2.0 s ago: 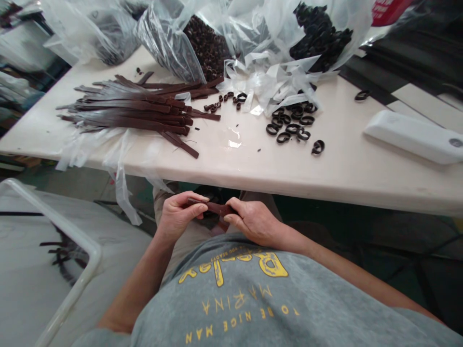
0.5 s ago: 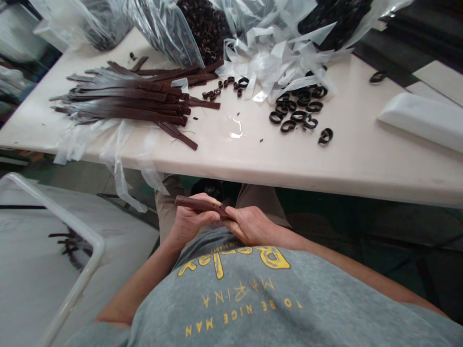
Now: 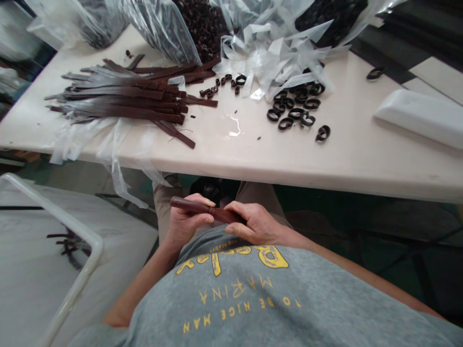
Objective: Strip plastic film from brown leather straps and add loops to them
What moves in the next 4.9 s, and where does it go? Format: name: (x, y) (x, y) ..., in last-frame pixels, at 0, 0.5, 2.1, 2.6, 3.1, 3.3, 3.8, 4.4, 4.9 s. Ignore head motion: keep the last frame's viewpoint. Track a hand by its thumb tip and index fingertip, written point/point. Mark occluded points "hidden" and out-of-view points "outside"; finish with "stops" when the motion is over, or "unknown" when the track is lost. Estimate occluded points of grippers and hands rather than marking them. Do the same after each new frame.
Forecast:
brown leather strap: (223, 215) (221, 218) (301, 180) (277, 207) (313, 205) (235, 206) (234, 204) (229, 189) (229, 192)
clear plastic sleeve: (117, 173) (117, 173) (117, 173) (117, 173) (117, 173) (117, 173) (117, 173) (117, 173) (126, 178)
left hand: (215, 217)/(212, 206) (220, 221)/(217, 211) (220, 198)/(225, 194) (210, 213)/(211, 217) (237, 214)/(231, 209) (242, 193)/(243, 169) (255, 153)/(254, 130) (148, 162)/(163, 171) (132, 200)/(136, 198)
right hand: (223, 225)/(224, 219) (221, 226)/(227, 229) (271, 194)/(266, 191) (282, 244)/(253, 247) (243, 224)/(233, 217) (236, 213)/(230, 216) (236, 201)/(234, 211) (239, 197)/(234, 204) (233, 200)/(233, 205)

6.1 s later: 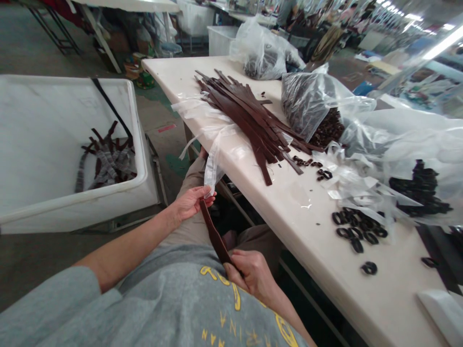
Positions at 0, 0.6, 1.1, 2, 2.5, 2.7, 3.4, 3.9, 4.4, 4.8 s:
brown leather strap: (219, 246) (227, 234) (230, 225) (238, 203) (226, 216) (226, 220) (225, 218) (234, 234) (230, 222) (234, 220)
clear plastic sleeve: (211, 172) (215, 173) (221, 160) (237, 177) (209, 184) (210, 186) (222, 209) (225, 216) (225, 212) (234, 218)
left hand: (211, 188)/(211, 191) (216, 192)/(216, 194) (222, 182)/(222, 184) (240, 173)/(237, 174) (222, 207)/(220, 204) (220, 211)/(220, 208) (228, 223)/(227, 213) (221, 204)/(222, 204) (221, 202)/(226, 200) (224, 194)/(228, 188)
right hand: (226, 262)/(234, 283) (230, 246)/(231, 262) (231, 243)/(225, 253) (236, 209)/(227, 219) (232, 227)/(229, 240) (230, 229)/(230, 240) (231, 227)/(227, 227) (241, 254)/(241, 261) (236, 239)/(237, 255) (240, 238)/(240, 253)

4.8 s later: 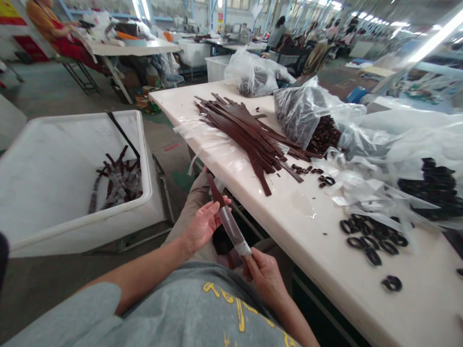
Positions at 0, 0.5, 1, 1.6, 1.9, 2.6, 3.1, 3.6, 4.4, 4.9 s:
brown leather strap: (234, 233) (234, 232) (253, 257) (245, 257) (243, 259) (247, 260) (248, 258) (248, 263) (282, 252) (280, 263)
clear plastic sleeve: (234, 231) (244, 249) (268, 270) hidden hidden hidden hidden hidden hidden hidden
small brown leather loop: hidden hidden hidden hidden hidden hidden (335, 183) (323, 191) (282, 242) (284, 249)
left hand: (222, 207)/(226, 201) (243, 242)/(242, 234) (232, 232)/(231, 226) (250, 249)/(242, 232) (244, 268)/(246, 253) (245, 255)/(252, 256) (324, 187)/(339, 192) (327, 193)/(324, 189) (287, 240)/(285, 236) (281, 249)/(283, 245)
right hand: (243, 253)/(244, 270) (244, 256)/(239, 257) (272, 266)/(274, 284) (242, 260)/(241, 257) (244, 266)/(242, 270) (243, 270)/(242, 271) (251, 264)/(248, 262) (253, 265)/(250, 266) (289, 253)/(282, 257) (286, 255)/(281, 257)

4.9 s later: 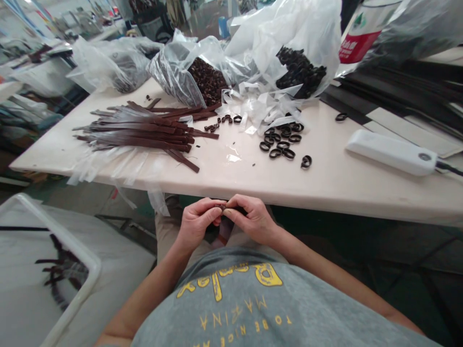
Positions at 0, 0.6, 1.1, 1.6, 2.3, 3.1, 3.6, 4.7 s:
brown leather strap: (226, 220) (224, 215) (224, 214) (225, 213) (217, 214) (209, 218) (194, 220) (179, 221)
small brown leather loop: (223, 206) (217, 210) (212, 208) (208, 207) (224, 216) hidden hidden hidden
left hand: (220, 209)/(223, 204) (213, 210)/(216, 206) (211, 209)/(214, 203) (207, 205)/(210, 205) (223, 219)/(225, 213) (200, 218)/(203, 213) (192, 227)/(197, 210) (174, 213)/(181, 211)
right hand: (225, 211)/(225, 214) (224, 220)/(231, 225) (224, 222)/(229, 220) (226, 225)/(228, 217) (221, 223)/(220, 225) (220, 222)/(227, 229) (206, 224)/(217, 230) (187, 226)/(197, 233)

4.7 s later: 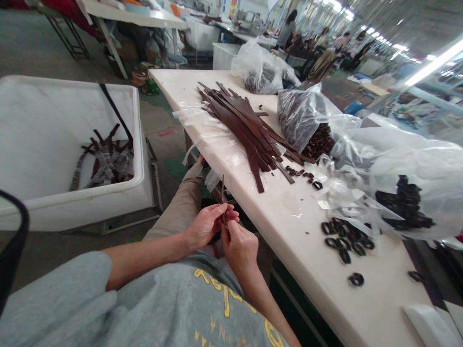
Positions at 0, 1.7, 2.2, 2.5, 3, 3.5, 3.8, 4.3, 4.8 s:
clear plastic sleeve: hidden hidden hidden hidden (370, 216) (378, 228) (343, 236) (333, 239) (330, 249)
right hand: (226, 224)/(225, 234) (244, 240)/(237, 238) (277, 251)/(271, 246) (339, 250)/(330, 243) (364, 227)/(354, 226) (379, 247)/(368, 244) (335, 249)/(327, 247) (323, 261)/(317, 260) (323, 265)/(319, 266)

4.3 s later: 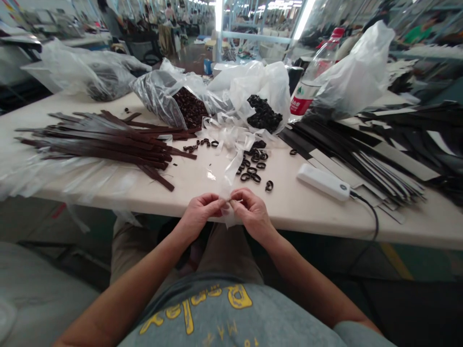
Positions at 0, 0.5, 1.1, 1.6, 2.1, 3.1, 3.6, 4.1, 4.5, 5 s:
clear plastic sleeve: (229, 181) (233, 188) (208, 184) (108, 219) outside (168, 182) (164, 227) (113, 237) (122, 237) (138, 235)
brown leather strap: hidden hidden hidden (170, 151) (173, 151) (207, 223) (176, 238) (163, 242) (162, 248) (148, 249)
left hand: (226, 200)/(225, 205) (234, 214)/(232, 211) (194, 227)/(192, 242) unknown
right hand: (233, 202)/(231, 205) (235, 204)/(234, 208) (230, 206)/(225, 208) (202, 181)/(199, 183) (191, 158)/(194, 158) (259, 263)/(269, 268) (201, 249)/(196, 239) (193, 246)/(195, 252) (194, 251)/(197, 256) (176, 250)/(181, 257)

